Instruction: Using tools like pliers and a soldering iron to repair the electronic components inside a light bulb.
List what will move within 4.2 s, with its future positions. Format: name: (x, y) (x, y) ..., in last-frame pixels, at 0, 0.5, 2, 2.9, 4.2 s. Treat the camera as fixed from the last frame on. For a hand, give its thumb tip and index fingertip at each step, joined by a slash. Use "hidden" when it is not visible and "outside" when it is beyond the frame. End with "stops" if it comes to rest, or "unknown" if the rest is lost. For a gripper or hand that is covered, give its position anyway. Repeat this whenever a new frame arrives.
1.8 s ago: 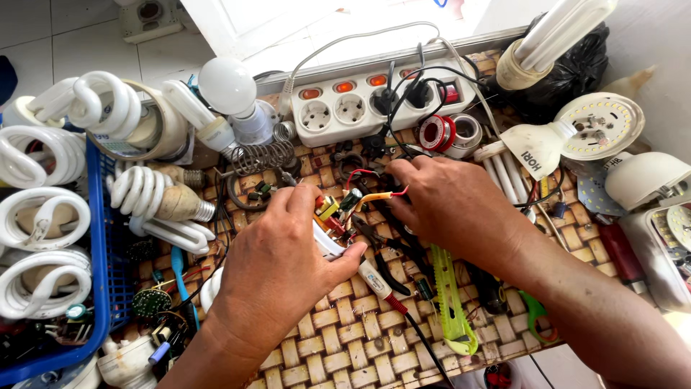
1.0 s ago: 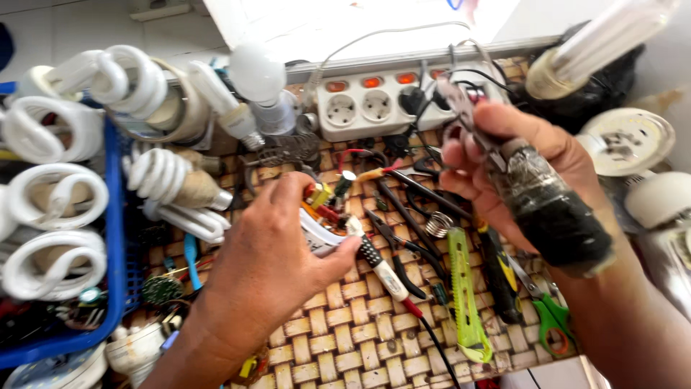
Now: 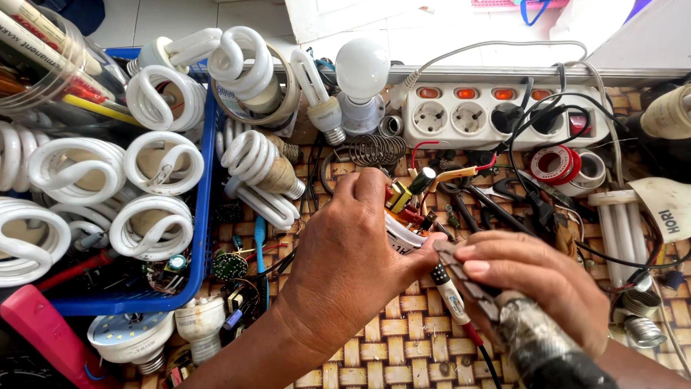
knife with black taped handle: (526, 330) (465, 319) (455, 326) (476, 326) (465, 310)
left hand: (443, 241)/(385, 204) (426, 248)/(384, 202) (427, 247)/(393, 200) (418, 244)/(390, 192) (449, 237)/(389, 193)
right hand: (468, 309)/(475, 267) (466, 293)/(445, 261) (461, 302)/(446, 267) (482, 305)/(452, 270) (460, 272)/(442, 242)

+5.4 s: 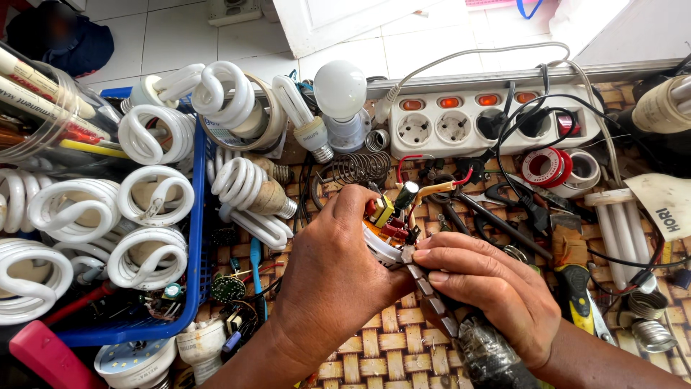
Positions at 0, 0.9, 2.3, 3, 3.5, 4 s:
knife with black taped handle: (475, 335) (443, 339) (530, 317) (525, 319) (580, 226) (471, 182)
left hand: (424, 262)/(378, 206) (418, 255)/(371, 202) (426, 244)/(373, 206) (427, 248)/(378, 207) (423, 254)/(377, 212) (422, 264)/(375, 229)
right hand: (455, 309)/(436, 280) (433, 284)/(424, 248) (444, 278)/(467, 267) (448, 289)/(458, 271) (499, 218)/(513, 197) (484, 240)/(480, 175)

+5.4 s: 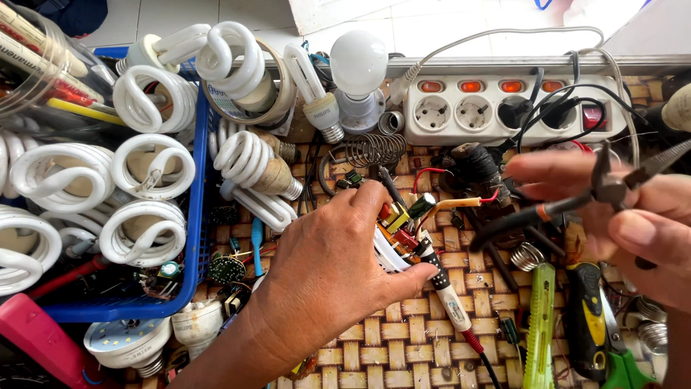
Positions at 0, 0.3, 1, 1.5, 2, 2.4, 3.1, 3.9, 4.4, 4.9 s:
needle-nose pliers with black handles: (607, 192) (554, 200) (464, 253) (454, 250) (456, 250) (457, 251) (455, 251) (464, 253) stops
left hand: (431, 272)/(380, 220) (421, 259)/(370, 215) (422, 265)/(375, 217) (417, 265)/(376, 218) (419, 267)/(378, 220) (421, 268)/(381, 219) (420, 270)/(381, 221) stops
right hand: (618, 224)/(593, 257) (587, 230)/(578, 262) (478, 264)/(491, 254) (470, 260)/(479, 249) (473, 262)/(482, 249) (473, 262)/(482, 249) (473, 261)/(481, 250) (471, 268)/(484, 250) (470, 269)/(485, 254) (473, 273)/(487, 258)

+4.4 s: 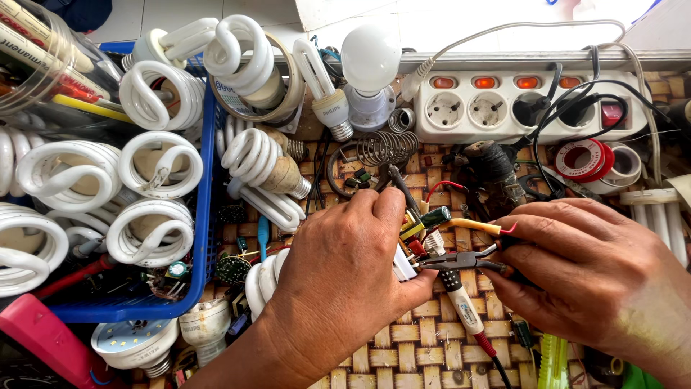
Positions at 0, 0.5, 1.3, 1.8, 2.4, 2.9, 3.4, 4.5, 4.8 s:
spiral CFL bulb with exposed circuit board: (403, 251) (404, 251) (394, 249) (395, 246) (400, 249) (362, 258) (389, 242) (395, 248) (352, 244)
needle-nose pliers with black handles: (478, 259) (478, 260) (489, 271) (479, 256) (479, 262) (507, 283) (486, 259) (471, 258) (493, 276)
left hand: (433, 276)/(394, 224) (433, 276)/(394, 224) (430, 266)/(388, 220) (431, 268)/(393, 219) (434, 275)/(397, 222) (439, 294)/(426, 230) (425, 250)/(385, 208) (422, 272)/(388, 219) (422, 283)/(403, 210)
right hand: (483, 273)/(498, 257) (486, 277)/(500, 262) (485, 289)/(499, 278) (484, 271)/(493, 250) (485, 275)/(503, 263) (506, 297)/(526, 324) (493, 275)/(501, 257) (470, 270)/(500, 263) (473, 288)/(492, 295)

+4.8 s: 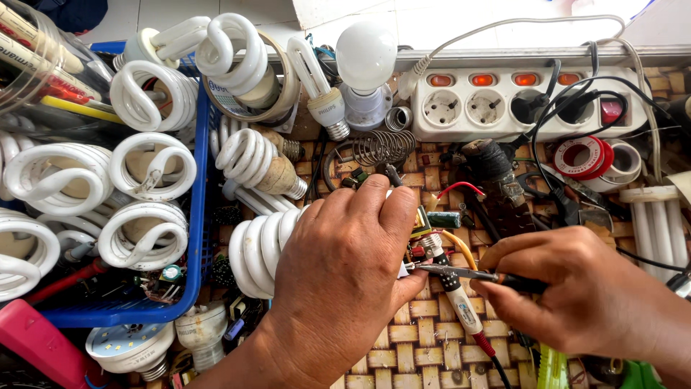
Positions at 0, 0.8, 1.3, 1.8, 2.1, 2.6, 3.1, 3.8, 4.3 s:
spiral CFL bulb with exposed circuit board: (351, 246) (386, 244) (389, 249) (395, 253) (393, 250) (394, 251) (396, 253) (396, 260) (388, 244)
needle-nose pliers with black handles: (494, 278) (505, 260) (474, 256) (471, 261) (472, 255) (469, 255) (473, 257) (487, 262) (575, 249)
left hand: (423, 285)/(403, 212) (425, 263)/(378, 213) (427, 273)/(390, 218) (427, 284)/(393, 226) (428, 283)/(405, 207) (428, 283)/(401, 219) (438, 294)/(402, 225) (435, 294)/(398, 250) (436, 278)/(408, 224)
right hand: (474, 290)/(493, 296) (503, 274)/(512, 264) (475, 273)/(493, 255) (474, 272)/(502, 260) (478, 268)/(495, 255) (474, 268)/(492, 255) (476, 263)/(503, 257) (483, 222)/(495, 235) (550, 228)/(577, 211)

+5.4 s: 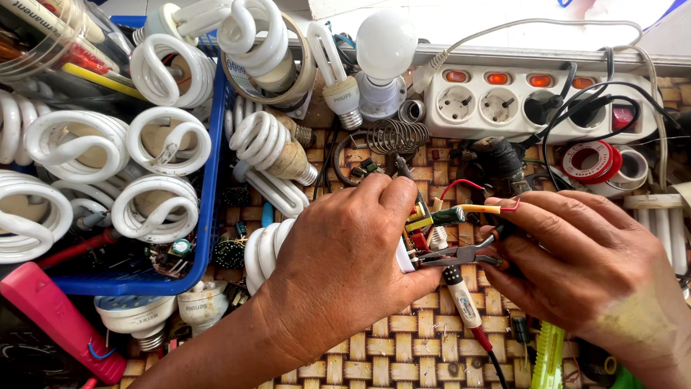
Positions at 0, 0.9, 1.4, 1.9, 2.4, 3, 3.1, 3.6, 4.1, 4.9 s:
spiral CFL bulb with exposed circuit board: (405, 243) (404, 243) (403, 252) (389, 243) (393, 249) (398, 249) (398, 249) (398, 249) (398, 250) (395, 254)
needle-nose pliers with black handles: (477, 254) (476, 255) (485, 259) (561, 270) (487, 263) (472, 264) (472, 263) (468, 258) (469, 259) (468, 264)
left hand: (438, 272)/(403, 215) (437, 272)/(405, 216) (442, 284)/(408, 230) (438, 267)/(401, 218) (435, 267)/(393, 217) (437, 282)/(398, 219) (437, 275)/(398, 214) (436, 273)/(397, 217) (435, 274)/(395, 222) (424, 281)/(395, 228)
right hand: (479, 260)/(506, 249) (479, 260)/(505, 252) (480, 231)/(502, 218) (534, 241)/(565, 217) (487, 273)/(507, 268) (474, 269)/(498, 263) (470, 270)/(495, 257) (473, 261)/(492, 237) (472, 265)/(502, 258) (467, 273)/(517, 262)

